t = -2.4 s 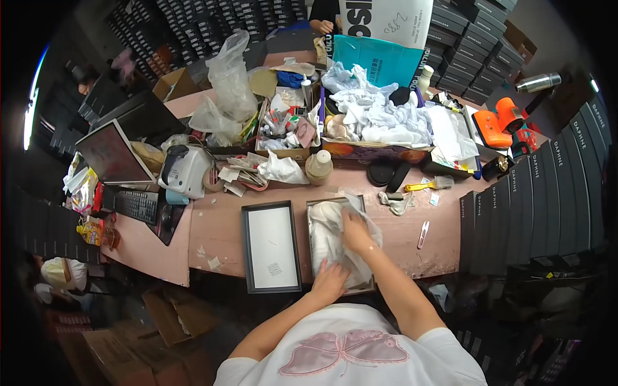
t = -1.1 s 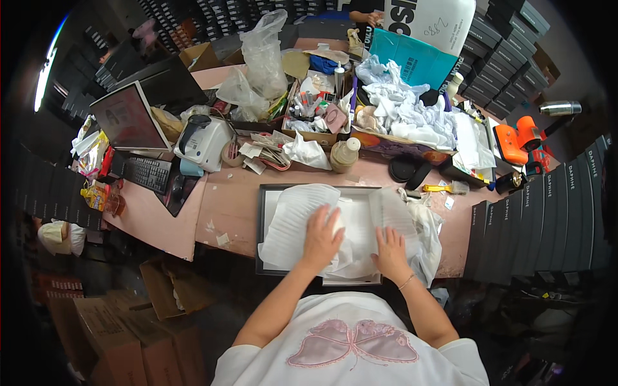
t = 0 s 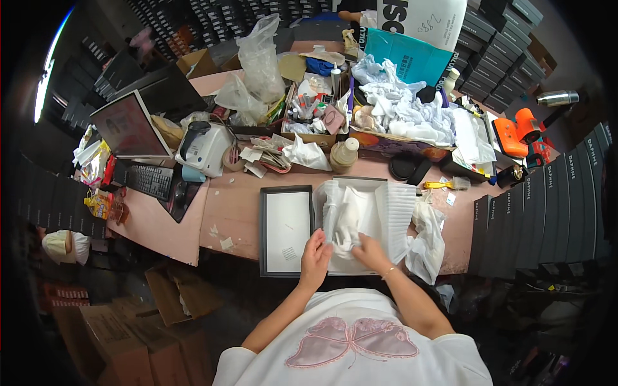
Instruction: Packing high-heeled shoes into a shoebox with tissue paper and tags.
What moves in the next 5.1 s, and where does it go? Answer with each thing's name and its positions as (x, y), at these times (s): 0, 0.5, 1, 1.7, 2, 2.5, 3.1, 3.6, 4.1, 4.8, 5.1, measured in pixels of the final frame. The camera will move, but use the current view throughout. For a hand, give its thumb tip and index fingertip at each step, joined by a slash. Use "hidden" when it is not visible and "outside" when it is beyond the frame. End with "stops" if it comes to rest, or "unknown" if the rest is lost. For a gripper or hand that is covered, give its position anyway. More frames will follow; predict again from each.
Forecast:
cream satin high-heeled shoe: (348, 222) (341, 259) (326, 257) (360, 264) (362, 262) (362, 247) (432, 215) (347, 271) (355, 263) (341, 263) (344, 267)
translucent white shoe bag: (346, 217) (343, 241) (320, 257) (356, 264) (354, 258) (357, 247) (372, 195) (387, 221) stops
white ribbed wrapping sheet: (394, 217) (401, 211) (345, 205) stops
crumpled tissue stuffing ball: hidden hidden hidden hidden hidden hidden hidden hidden (361, 241) (341, 244) (343, 250)
left hand: (330, 246)/(320, 230) (340, 239)/(344, 235) (294, 225)/(305, 231) (332, 235)/(337, 241) (328, 234)/(334, 235) (348, 212)/(345, 208) (353, 227)/(354, 224) (382, 245)/(381, 265) (346, 237)/(367, 250) (322, 240)/(344, 245) (323, 244)/(337, 245)
right hand: (355, 248)/(356, 236) (369, 233)/(366, 216) (363, 265)/(361, 234) (394, 274)/(399, 251) (392, 275)/(397, 253) (390, 274)/(401, 262) (430, 252)/(431, 251) (398, 281)/(397, 260) (365, 247)/(368, 239) (348, 251)/(346, 236) (339, 259)/(343, 244)

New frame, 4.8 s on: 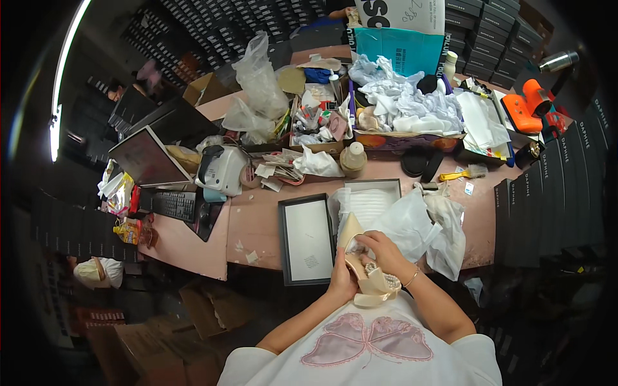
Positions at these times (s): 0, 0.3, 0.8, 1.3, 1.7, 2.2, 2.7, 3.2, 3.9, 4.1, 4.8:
cream satin high-heeled shoe: (360, 266) (364, 270) (354, 265) (351, 264) (357, 262) (354, 272) (351, 269) (345, 277) (353, 265) (356, 266) (349, 266)
crumpled tissue stuffing ball: (355, 248) (359, 253) (363, 227) (365, 206) stops
white toe-shaper insert: hidden hidden (350, 248) (366, 247) (367, 236) (368, 223) (368, 223) (368, 223) (352, 261) (348, 249) (344, 252)
left hand: (339, 246)/(361, 248) (340, 249)/(355, 249) (332, 248)/(353, 252) (326, 249)/(344, 247) (326, 248)/(347, 242) (335, 220)/(333, 216) (333, 235)/(333, 227) (322, 240)/(335, 232) (330, 255)/(348, 247) (343, 256)/(349, 248) (340, 257)/(351, 256)
right hand: (364, 254)/(361, 240) (355, 263)/(360, 248) (378, 225)/(377, 211) (372, 254)/(375, 249) (332, 247)/(337, 249) (324, 251)/(324, 246) (329, 282)/(325, 256) (375, 240)/(365, 226) (363, 270)/(361, 262) (352, 262)/(350, 256) (373, 202)/(367, 195)

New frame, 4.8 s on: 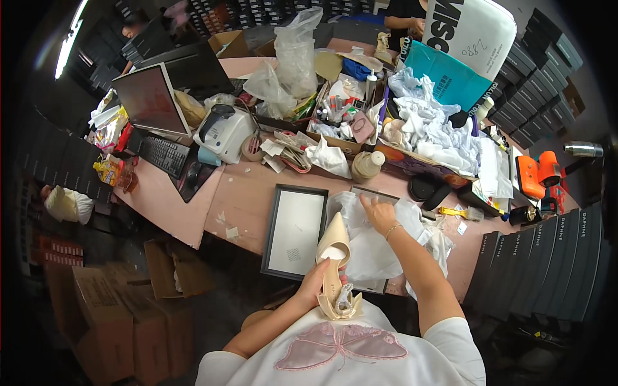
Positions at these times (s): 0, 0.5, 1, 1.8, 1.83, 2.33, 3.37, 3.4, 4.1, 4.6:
cream satin high-heeled shoe: (333, 270) (336, 274) (333, 275) (330, 276) (328, 275) (334, 271) (371, 254) (372, 248) (377, 219) (377, 219)
cream satin high-heeled shoe: (436, 249) (436, 249) (436, 249) (436, 249) (436, 249) (436, 249) (436, 249) (436, 249) (360, 249) (367, 243)
translucent white shoe bag: (436, 251) (436, 251) (436, 251) (436, 251) (436, 251) (436, 251) (436, 251) (436, 251) (357, 237) (346, 225)
crumpled tissue stuffing ball: (360, 216) (360, 216) (361, 217) (355, 235) (361, 224) (379, 223) (379, 232) (381, 227) hidden hidden
left hand: (327, 259)/(338, 260) (330, 262)/(339, 264) (325, 265)/(334, 265) (316, 264)/(328, 265) (317, 263)/(328, 264) (323, 255)/(337, 259) (357, 238)/(362, 237) (354, 228)/(359, 224) (353, 242)/(358, 234) (304, 191)/(308, 190)
right hand: (371, 213)/(367, 204) (371, 215)/(368, 200) (358, 217)/(365, 206) (346, 243)/(348, 222) (353, 238)/(357, 219) (370, 229)/(376, 212) (394, 265)/(420, 239) (403, 268)/(430, 243) (387, 278)/(388, 268) (366, 289)/(366, 269)

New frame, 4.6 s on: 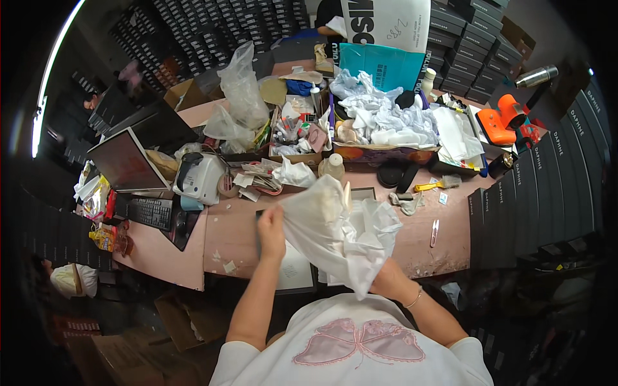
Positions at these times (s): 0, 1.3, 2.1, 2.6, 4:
cream satin high-heeled shoe: (346, 236) (307, 271) (324, 261) (330, 261) (329, 266)
translucent white shoe bag: (323, 227) (286, 230) stops
crumpled tissue stuffing ball: hidden (306, 250) (321, 253) (349, 246) hidden
white toe-shaper insert: hidden hidden hidden (321, 249) (361, 220)
left hand: (279, 208)/(283, 207) (289, 249)/(322, 254) (299, 257)/(326, 253) (305, 249)/(329, 248) (309, 254)/(330, 251)
right hand: (361, 280)/(353, 261) (315, 255)/(307, 246) (317, 272)/(326, 246) (344, 255)/(348, 245) (299, 256)/(311, 250)

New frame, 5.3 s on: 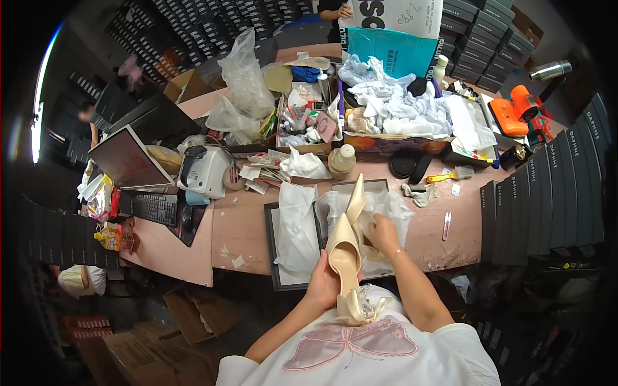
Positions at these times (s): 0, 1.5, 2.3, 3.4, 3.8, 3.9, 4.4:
cream satin high-heeled shoe: (347, 268) (347, 272) (344, 264) (339, 265) (340, 267) (346, 264) (426, 234)
crumpled tissue stuffing ball: hidden (365, 218) hidden (362, 223) (343, 254) (340, 243) (424, 218)
white toe-shaper insert: (367, 221) hidden (340, 257) (334, 253) (334, 245) hidden hidden
left hand: (322, 250)/(348, 247) (322, 253)/(339, 245) (345, 269)/(344, 254) (326, 254)/(349, 259) (324, 248)/(346, 247) (333, 250)/(353, 249) (363, 239)/(366, 225)
right hand: (372, 224)/(375, 217) (321, 244)/(333, 243) (368, 214)/(367, 203) (362, 228)/(359, 215) (345, 262)/(345, 244) (339, 260)/(340, 242) (424, 222)/(434, 202)

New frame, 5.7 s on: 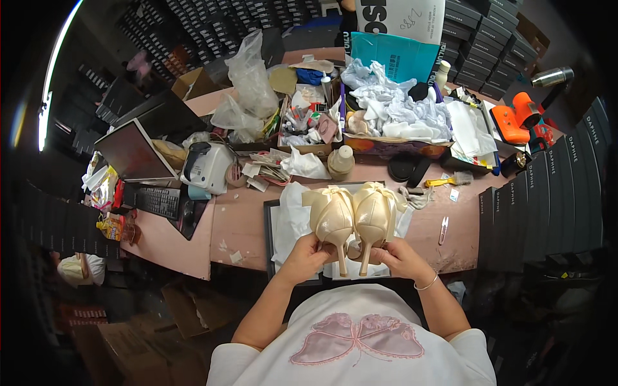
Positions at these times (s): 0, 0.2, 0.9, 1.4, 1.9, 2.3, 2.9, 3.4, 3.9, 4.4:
cream satin high-heeled shoe: (331, 220) (324, 222) (334, 219) (362, 235) (353, 246) (348, 254) (304, 232) (328, 238) (320, 249) (274, 227)
left hand: (333, 247)/(339, 239) (326, 249)/(333, 242) (334, 249)/(339, 242) (360, 235)/(362, 221) (365, 264)/(348, 242) (368, 282)/(351, 254) (334, 244)/(327, 229) (354, 283)/(335, 240) (352, 284)/(325, 246) (307, 247)/(303, 205)
right hand: (371, 252)/(365, 247) (363, 254)/(358, 253) (371, 253)/(363, 249) (374, 250)/(370, 241) (392, 261)/(386, 258) (390, 269)/(383, 272) (346, 275)/(352, 254) (381, 289)/(372, 268) (379, 272)/(367, 271) (340, 275)/(335, 251)

